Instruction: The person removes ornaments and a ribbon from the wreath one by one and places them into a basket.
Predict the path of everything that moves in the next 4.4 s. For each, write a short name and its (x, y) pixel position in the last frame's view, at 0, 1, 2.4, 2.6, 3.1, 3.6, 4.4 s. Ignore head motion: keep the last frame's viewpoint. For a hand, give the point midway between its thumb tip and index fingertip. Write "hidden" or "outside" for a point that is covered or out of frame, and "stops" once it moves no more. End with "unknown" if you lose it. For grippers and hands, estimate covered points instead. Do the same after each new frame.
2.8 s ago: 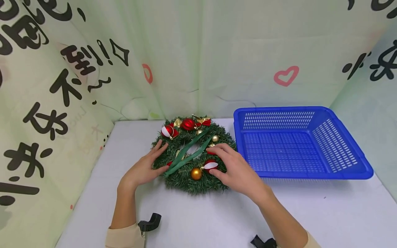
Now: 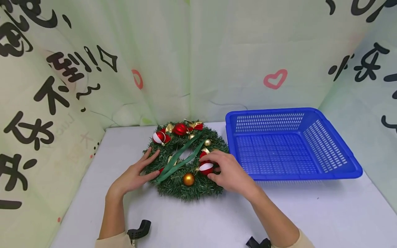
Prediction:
red and white striped ball ornament: (206, 167) (216, 161) (234, 150) (239, 150) (248, 153) (250, 158) (249, 165)
right hand: (209, 168) (218, 161) (236, 152) (241, 151) (250, 154) (252, 158) (253, 164)

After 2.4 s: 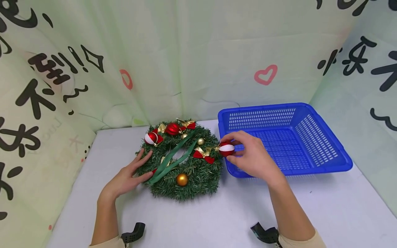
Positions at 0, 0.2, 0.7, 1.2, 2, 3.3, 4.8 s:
red and white striped ball ornament: (227, 148) (232, 148) (241, 150) (243, 156) (242, 162) (239, 165) (240, 165)
right hand: (229, 150) (234, 149) (243, 152) (245, 156) (246, 161) (242, 158) (206, 164)

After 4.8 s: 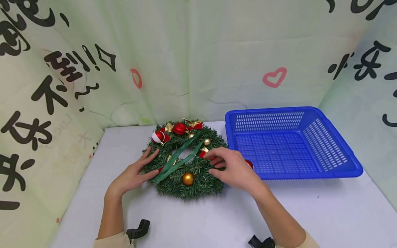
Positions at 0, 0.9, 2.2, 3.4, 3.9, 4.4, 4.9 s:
right hand: (212, 164) (198, 171) (193, 177) (192, 178) (193, 177) (194, 176) (196, 174)

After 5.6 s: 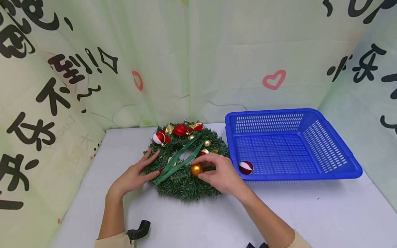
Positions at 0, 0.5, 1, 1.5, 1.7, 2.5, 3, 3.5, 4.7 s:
large orange-gold ball ornament: (197, 169) (202, 164) (209, 159) (217, 154) (221, 151) (234, 145) (239, 145) (241, 147) (241, 154)
right hand: (201, 170) (206, 165) (213, 160) (221, 154) (225, 152) (238, 145) (242, 145) (244, 147) (244, 153)

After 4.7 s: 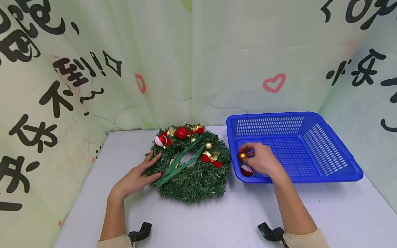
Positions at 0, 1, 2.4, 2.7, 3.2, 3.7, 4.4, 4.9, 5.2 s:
right hand: (245, 156) (244, 158) (245, 150) (244, 147) (238, 145) (224, 146) (215, 144) stops

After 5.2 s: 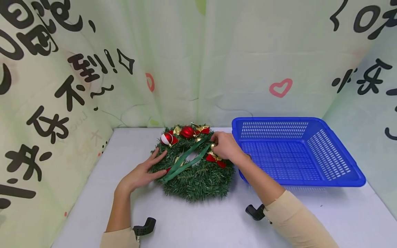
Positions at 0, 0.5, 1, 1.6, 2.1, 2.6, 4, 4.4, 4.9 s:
small pale gold ball ornament: (213, 146) (213, 146) (216, 144) (218, 144) (224, 142) (236, 141) (260, 154) (259, 157) (259, 159)
right hand: (218, 144) (218, 143) (221, 141) (221, 143) (227, 142) (239, 142) (263, 155) (261, 156) (260, 158)

